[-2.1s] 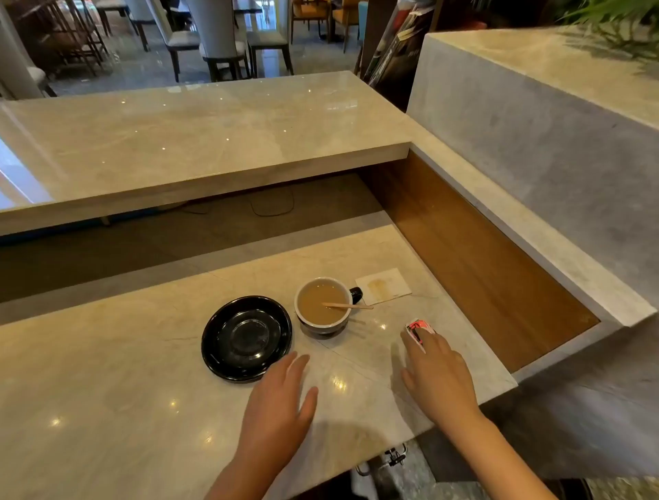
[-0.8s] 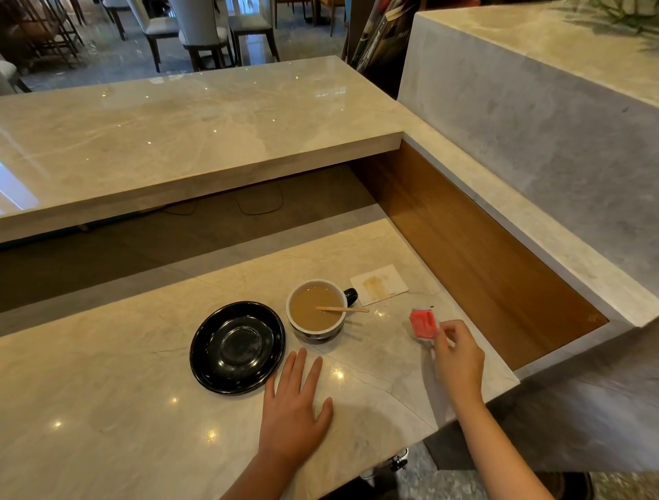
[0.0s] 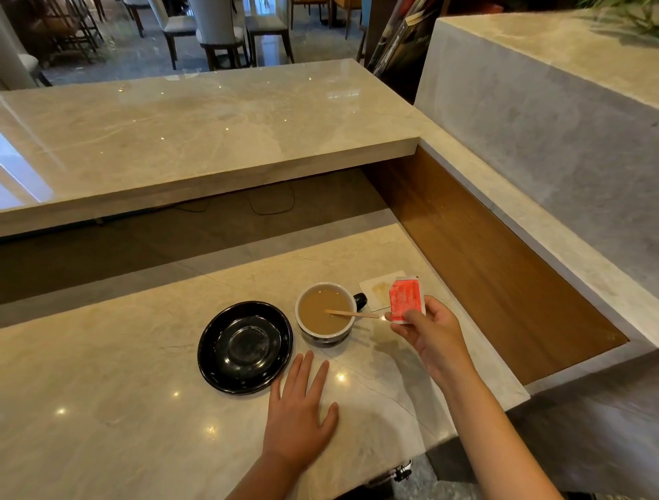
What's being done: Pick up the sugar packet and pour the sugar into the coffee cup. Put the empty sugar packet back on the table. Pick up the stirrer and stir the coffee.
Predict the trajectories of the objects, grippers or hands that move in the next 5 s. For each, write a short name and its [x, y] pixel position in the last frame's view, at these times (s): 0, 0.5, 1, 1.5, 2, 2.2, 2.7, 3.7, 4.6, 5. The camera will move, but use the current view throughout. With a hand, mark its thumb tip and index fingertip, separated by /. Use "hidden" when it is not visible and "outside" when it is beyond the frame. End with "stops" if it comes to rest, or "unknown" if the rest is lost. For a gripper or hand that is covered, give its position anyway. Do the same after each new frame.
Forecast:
red sugar packet: [406, 299] [341, 282] [328, 290] [362, 270] [433, 300] [460, 311] [435, 328] stops
wooden stirrer: [353, 314] [353, 314] [353, 314] [353, 314] [353, 314] [353, 314] [353, 314] [353, 314] [359, 300] [342, 314]
right hand: [401, 312]/[398, 300] [349, 287]/[351, 263] [339, 291]/[337, 268] [366, 286]/[355, 279] [444, 316]/[440, 311] [472, 326]/[468, 320] [441, 359]/[440, 340] [366, 333]/[363, 302] [369, 295]/[363, 297] [358, 305]/[347, 304]

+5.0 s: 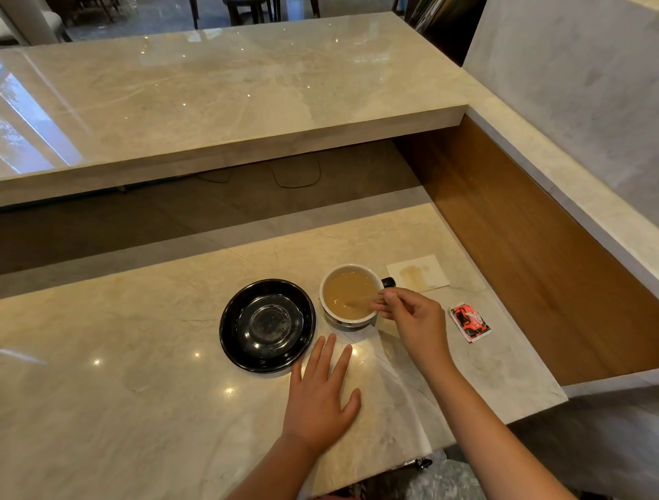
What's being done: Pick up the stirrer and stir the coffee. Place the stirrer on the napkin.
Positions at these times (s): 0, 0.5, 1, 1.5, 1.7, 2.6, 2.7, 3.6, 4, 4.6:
wooden stirrer: [369, 299] [379, 295] [372, 298] [380, 291] [379, 298] [379, 295] [379, 300] [379, 302] [408, 300] [451, 280]
right hand: [388, 292]/[376, 290] [388, 292]/[385, 293] [393, 290]/[379, 290] [392, 285]/[384, 287] [391, 284]/[382, 292] [392, 286]/[384, 291] [392, 288]/[383, 296] [397, 296]/[384, 301] [427, 293]/[414, 298] [502, 280]/[488, 275]

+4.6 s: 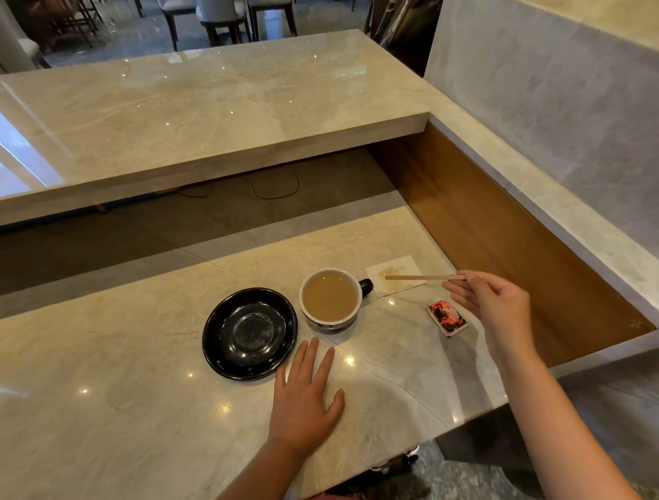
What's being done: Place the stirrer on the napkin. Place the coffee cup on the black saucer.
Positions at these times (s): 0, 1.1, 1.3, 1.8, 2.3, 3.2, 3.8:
wooden stirrer: [424, 277] [395, 297] stops
black coffee cup with white rim: [331, 300] [331, 300] [331, 300] [331, 300] [326, 302] [241, 321] [238, 324]
right hand: [469, 273]/[455, 269] [411, 340]/[407, 332] [404, 334]/[405, 333] [319, 332]/[303, 270] [326, 331]/[305, 275] [246, 355]/[215, 298] [243, 355]/[212, 304]

